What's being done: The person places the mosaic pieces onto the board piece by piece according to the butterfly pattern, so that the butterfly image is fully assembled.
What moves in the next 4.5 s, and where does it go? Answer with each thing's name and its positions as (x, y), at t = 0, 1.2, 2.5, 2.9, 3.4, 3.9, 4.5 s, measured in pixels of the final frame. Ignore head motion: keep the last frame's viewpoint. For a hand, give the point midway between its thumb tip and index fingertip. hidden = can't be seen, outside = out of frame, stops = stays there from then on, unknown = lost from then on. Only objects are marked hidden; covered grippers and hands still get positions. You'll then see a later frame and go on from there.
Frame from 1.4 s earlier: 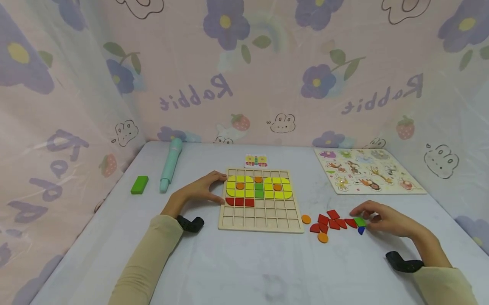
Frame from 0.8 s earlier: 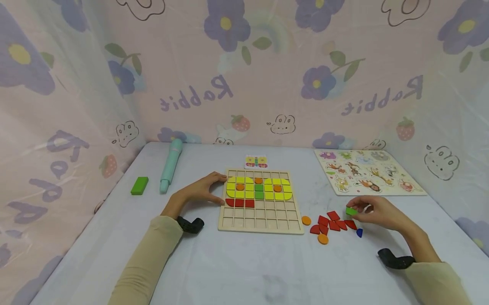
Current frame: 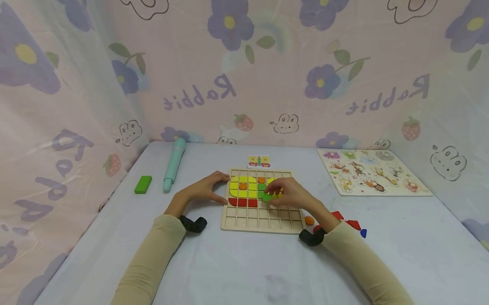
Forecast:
red square tile: (337, 215) hidden (334, 216) (331, 215) (318, 203) (279, 199) (273, 204)
right hand: (269, 200) (276, 199) (339, 215) (335, 217) (322, 205) (281, 202) (275, 206)

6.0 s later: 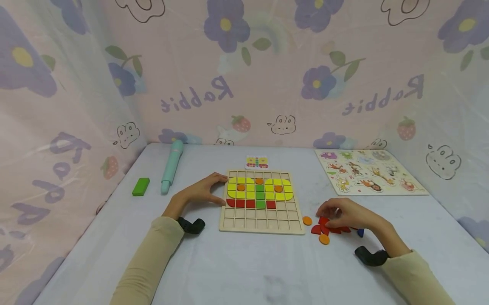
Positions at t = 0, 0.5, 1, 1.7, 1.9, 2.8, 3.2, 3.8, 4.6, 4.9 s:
red square tile: (323, 221) (325, 215) (323, 207) (281, 200) (282, 204) stops
red quarter-circle tile: (324, 230) (324, 230) (324, 230) (324, 230) (324, 230) (324, 230) (324, 230) (323, 227) (323, 218) (323, 215)
right hand: (325, 222) (327, 216) (326, 210) (283, 203) (284, 206) (300, 203) (323, 219) (324, 229) (327, 219) (325, 217)

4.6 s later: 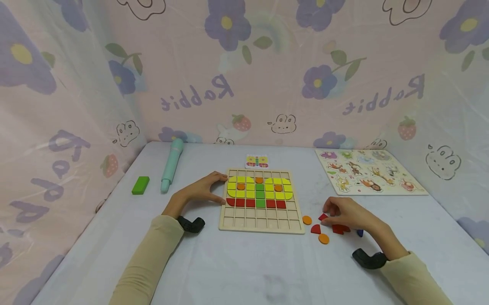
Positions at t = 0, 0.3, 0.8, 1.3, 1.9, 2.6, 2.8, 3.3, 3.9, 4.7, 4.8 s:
red quarter-circle tile: (323, 218) (323, 214) (298, 207) (296, 206) (291, 205) stops
red quarter-circle tile: (316, 230) (316, 230) (316, 230) (316, 230) (316, 230) (316, 230) (316, 229) (316, 218) (316, 213) (299, 210) (296, 211)
right hand: (327, 219) (325, 216) (299, 209) (297, 208) (293, 206) (311, 217) (318, 227) (321, 222) (318, 218) (300, 214) (296, 216)

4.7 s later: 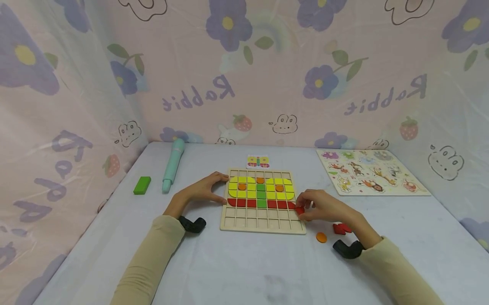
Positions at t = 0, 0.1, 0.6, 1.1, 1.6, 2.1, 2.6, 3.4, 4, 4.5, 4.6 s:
orange round tile: (308, 220) (308, 220) (308, 220) (308, 220) (307, 216) (293, 211) (284, 213) stops
red quarter-circle tile: hidden hidden hidden hidden hidden hidden hidden (352, 224) (352, 224) (344, 217) (336, 212)
right hand: (301, 215) (298, 216) (297, 217) (296, 215) (309, 217) (293, 214) (284, 216) (313, 208) (356, 223) (348, 220) (339, 216)

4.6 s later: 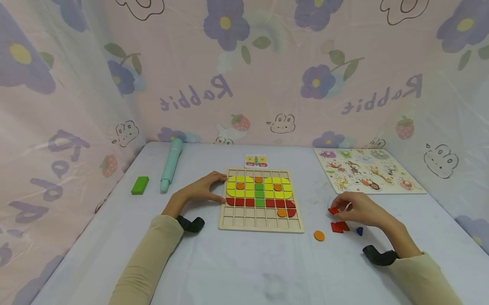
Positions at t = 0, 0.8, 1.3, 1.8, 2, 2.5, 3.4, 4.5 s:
red quarter-circle tile: (333, 211) (273, 209) stops
blue semicircle tile: (360, 230) (360, 230) (360, 230) (360, 230) (360, 230) (360, 230) (355, 226) (268, 208)
right hand: (337, 215) (274, 213) (272, 214) (283, 208) (304, 208) (349, 224) (357, 231) (270, 211)

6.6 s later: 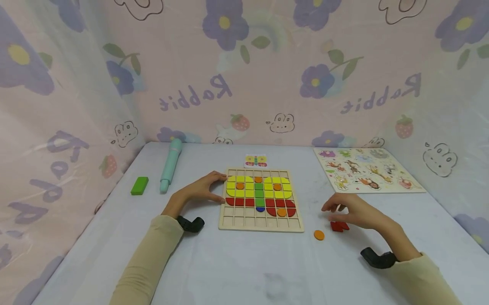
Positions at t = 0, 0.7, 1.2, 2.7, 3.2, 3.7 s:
red quarter-circle tile: (344, 226) (341, 221) (337, 218) (249, 211) stops
right hand: (329, 217) (343, 222) (339, 221) (250, 213) (261, 208) (309, 214)

